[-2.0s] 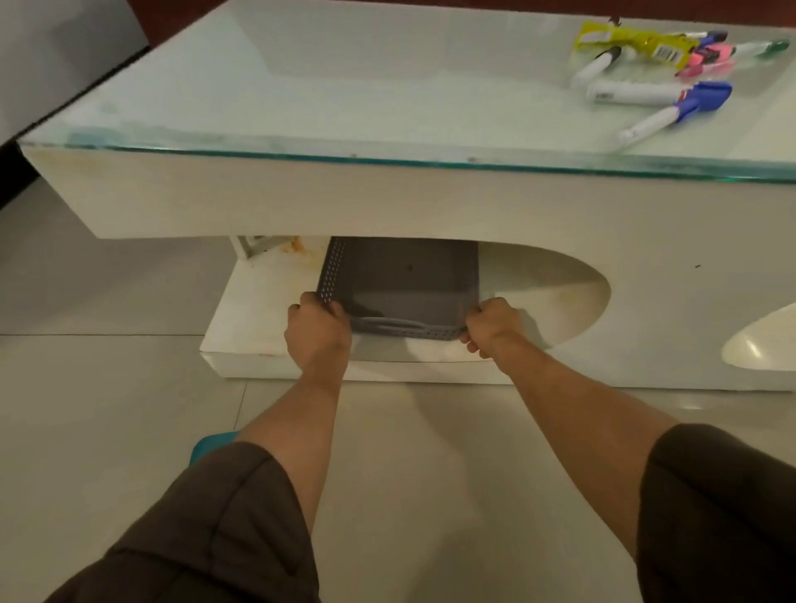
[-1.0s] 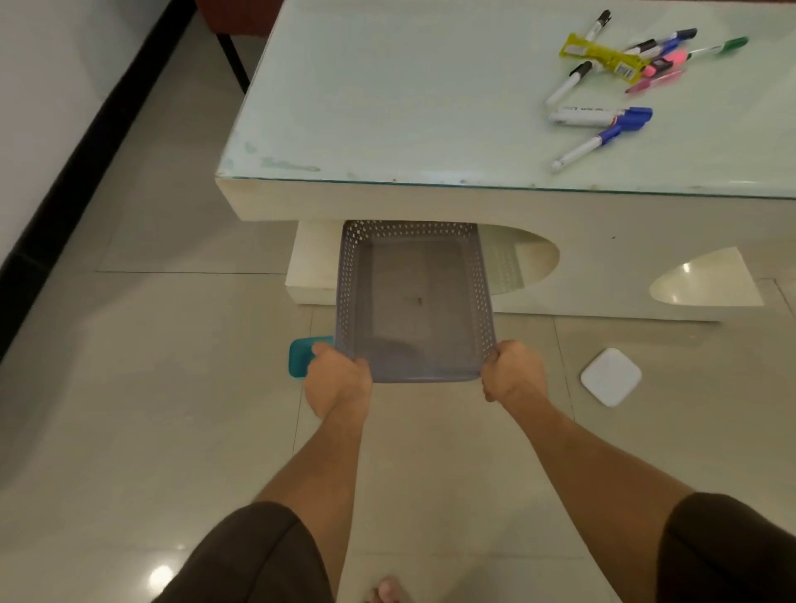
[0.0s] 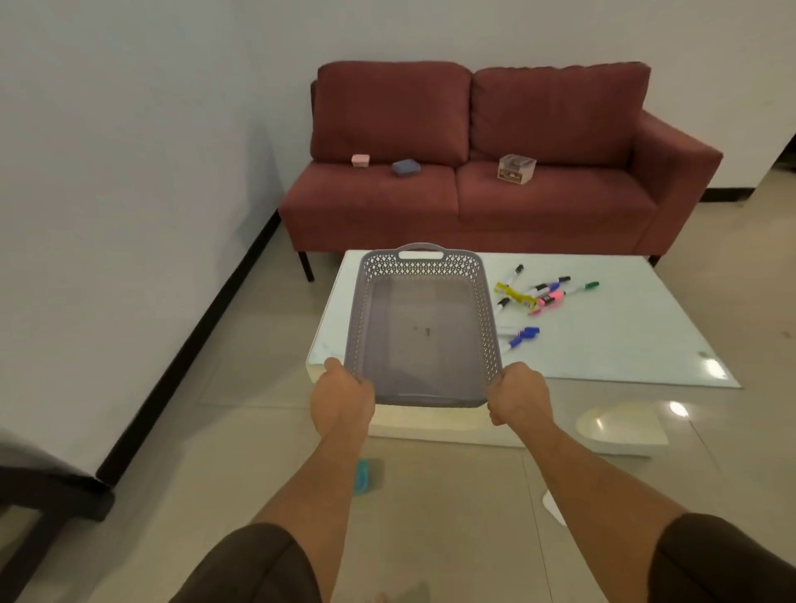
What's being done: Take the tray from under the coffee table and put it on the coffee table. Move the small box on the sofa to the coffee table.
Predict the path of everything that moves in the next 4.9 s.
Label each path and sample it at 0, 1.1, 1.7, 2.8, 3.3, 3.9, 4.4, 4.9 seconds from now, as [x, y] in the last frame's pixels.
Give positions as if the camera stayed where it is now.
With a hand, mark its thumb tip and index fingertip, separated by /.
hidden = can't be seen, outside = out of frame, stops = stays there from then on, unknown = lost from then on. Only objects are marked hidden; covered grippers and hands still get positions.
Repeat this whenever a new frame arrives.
gray perforated plastic tray: [424, 327] [416, 307] [408, 315] stops
small pink lidded box: [361, 160] [361, 160] [361, 160] [361, 160] [361, 160] [361, 160] [359, 161] [383, 156]
left hand: [353, 374]/[342, 373] [370, 322]/[364, 324] [375, 251]/[364, 252] [249, 53]/[252, 61] [300, 78]/[301, 85] [340, 138]/[341, 142] [349, 157]/[351, 159] [374, 147]/[376, 148]
right hand: [497, 389]/[494, 394] [462, 334]/[457, 340] [443, 254]/[448, 273] [286, 52]/[296, 66] [321, 78]/[325, 90] [355, 138]/[358, 145] [365, 158]/[367, 162] [388, 156]/[390, 158]

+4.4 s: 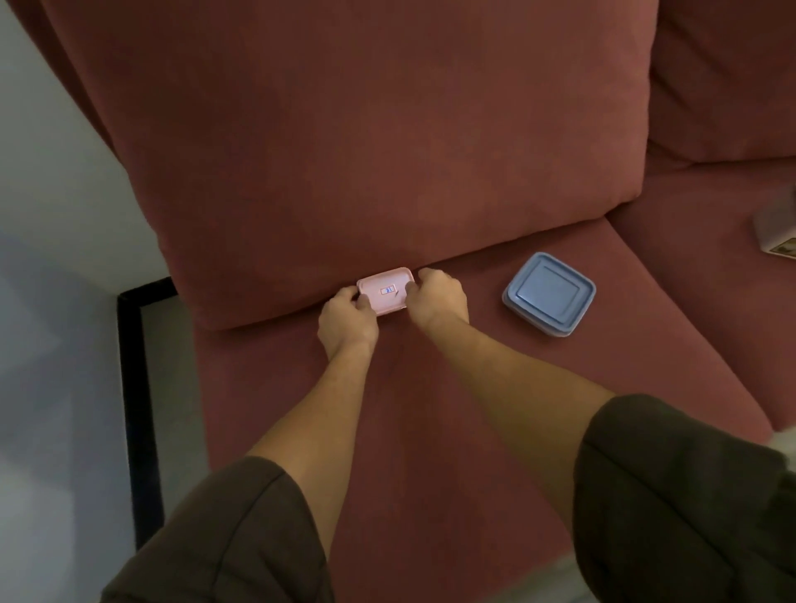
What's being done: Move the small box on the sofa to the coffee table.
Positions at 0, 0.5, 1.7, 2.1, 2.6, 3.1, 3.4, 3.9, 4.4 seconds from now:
small pink lidded box: [387, 291] [535, 313] outside outside stops
compartment organizer box: [779, 226] [779, 226] [779, 226] [779, 226] [779, 226] [779, 226] outside outside outside
left hand: [356, 296]/[354, 288] [496, 302]/[493, 290] outside outside outside outside/[783, 189] outside outside outside
right hand: [415, 286]/[416, 292] [561, 324]/[550, 315] outside outside outside outside outside outside outside

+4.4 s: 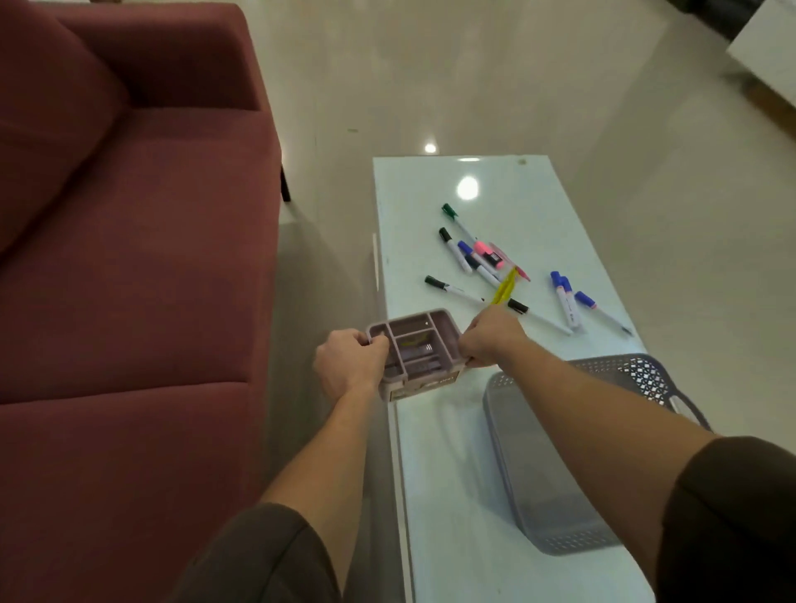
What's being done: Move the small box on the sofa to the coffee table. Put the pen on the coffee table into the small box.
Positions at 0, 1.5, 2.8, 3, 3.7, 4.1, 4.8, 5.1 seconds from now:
compartment organizer box: [417, 353] [464, 339] stops
blue square lidded box: outside outside [111, 385] [250, 312] [412, 395] [441, 431] [453, 433] [453, 433]
left hand: [379, 336]/[373, 346] [179, 315]/[183, 323] [44, 359]/[62, 390] [200, 280]/[208, 315] [376, 365]/[378, 372] [412, 400]/[415, 411] [413, 305]/[414, 313] [460, 224]/[457, 228]
right hand: [463, 350]/[466, 349] [366, 286]/[373, 290] [153, 338]/[167, 345] [286, 283]/[291, 292] [443, 371]/[445, 379] [485, 403]/[484, 394] [495, 320]/[499, 325] [534, 244]/[517, 241]

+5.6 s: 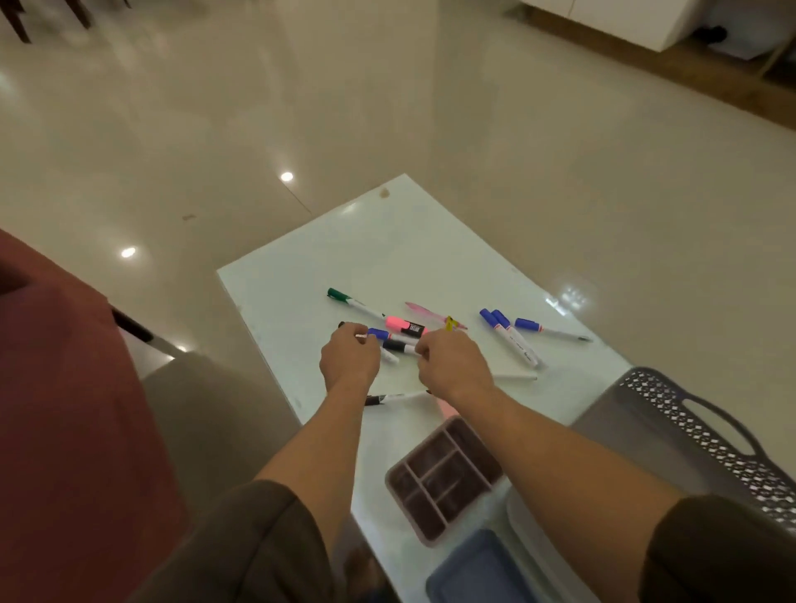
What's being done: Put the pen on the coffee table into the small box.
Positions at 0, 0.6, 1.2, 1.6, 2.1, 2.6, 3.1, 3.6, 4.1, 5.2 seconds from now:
black-capped white marker: [377, 349] [377, 349] [362, 326] [398, 277] [502, 345] [487, 407] [486, 419] [474, 428] [469, 429] [450, 423]
pair of blue-capped and black-capped markers: [398, 344] [398, 344] [387, 333] [416, 274] [530, 360] [514, 424] [513, 434] [500, 445] [507, 458] [478, 450]
left hand: [365, 336]/[364, 329] [375, 328]/[378, 326] [362, 322]/[353, 332] [397, 268]/[399, 264] [505, 354]/[513, 335] [485, 419]/[500, 398] [482, 433]/[499, 407] [469, 435]/[486, 419] [473, 438]/[489, 421] [515, 319]/[504, 323]
right hand: [428, 361]/[414, 352] [405, 344]/[402, 333] [397, 345]/[395, 331] [408, 276]/[415, 288] [511, 364]/[514, 361] [492, 425]/[503, 415] [489, 439]/[505, 426] [477, 444]/[492, 436] [486, 455]/[499, 452] [558, 333]/[542, 328]

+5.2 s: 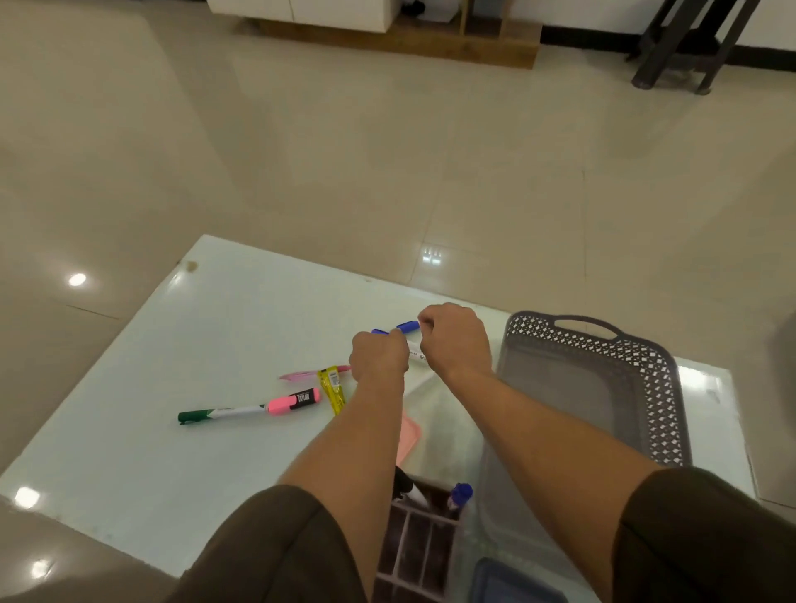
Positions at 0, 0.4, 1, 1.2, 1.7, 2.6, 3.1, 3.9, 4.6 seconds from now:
pair of blue-capped white markers: [409, 347] [409, 347] [405, 332] [408, 333] [419, 357] [431, 460] [424, 454] [378, 506] [384, 517]
blue-capped white marker: [415, 326] [413, 324] [413, 328] [416, 326] [442, 354] [460, 443] [442, 445] [403, 477] [410, 495]
left hand: [396, 333]/[388, 342] [391, 330]/[378, 337] [402, 323]/[402, 322] [406, 321]/[411, 318] [424, 344]/[434, 323] [434, 468]/[447, 446] [430, 467]/[448, 446] [387, 534]/[381, 474] [390, 552]/[384, 493]
right hand: [438, 328]/[424, 329] [425, 321]/[417, 317] [411, 322]/[409, 331] [412, 322]/[405, 324] [431, 351]/[433, 332] [439, 463]/[452, 443] [433, 475]/[450, 435] [402, 515]/[395, 493] [401, 548]/[400, 526]

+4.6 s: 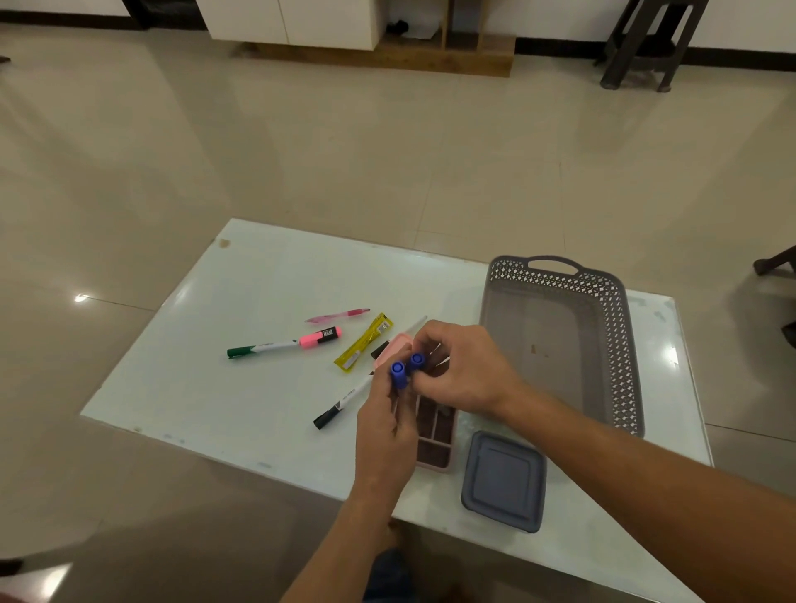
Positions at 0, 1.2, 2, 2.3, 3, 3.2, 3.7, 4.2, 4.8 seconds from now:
blue-capped white marker: [418, 362] [437, 373] stops
black-capped white marker: [342, 403] [332, 402] [404, 284] [426, 296] [430, 268] [419, 275] [412, 362] [404, 385] [416, 408]
black-capped white marker: [398, 337] [398, 337] [398, 337] [404, 328] [392, 284] [387, 298] [382, 393] [386, 424] [396, 418]
left hand: [406, 390]/[400, 355] [293, 386]/[296, 373] [371, 311]/[374, 306] [388, 334]/[389, 329] [392, 292]/[388, 290] [391, 290]/[380, 300] [398, 384]/[389, 399] [403, 415]/[394, 418] [385, 376]/[377, 372]
right hand: [414, 379]/[412, 360] [342, 397]/[332, 395] [409, 286]/[403, 283] [430, 297]/[423, 296] [428, 268]/[428, 250] [416, 278]/[416, 260] [407, 363]/[412, 347] [403, 388]/[405, 374] [425, 399]/[417, 399]

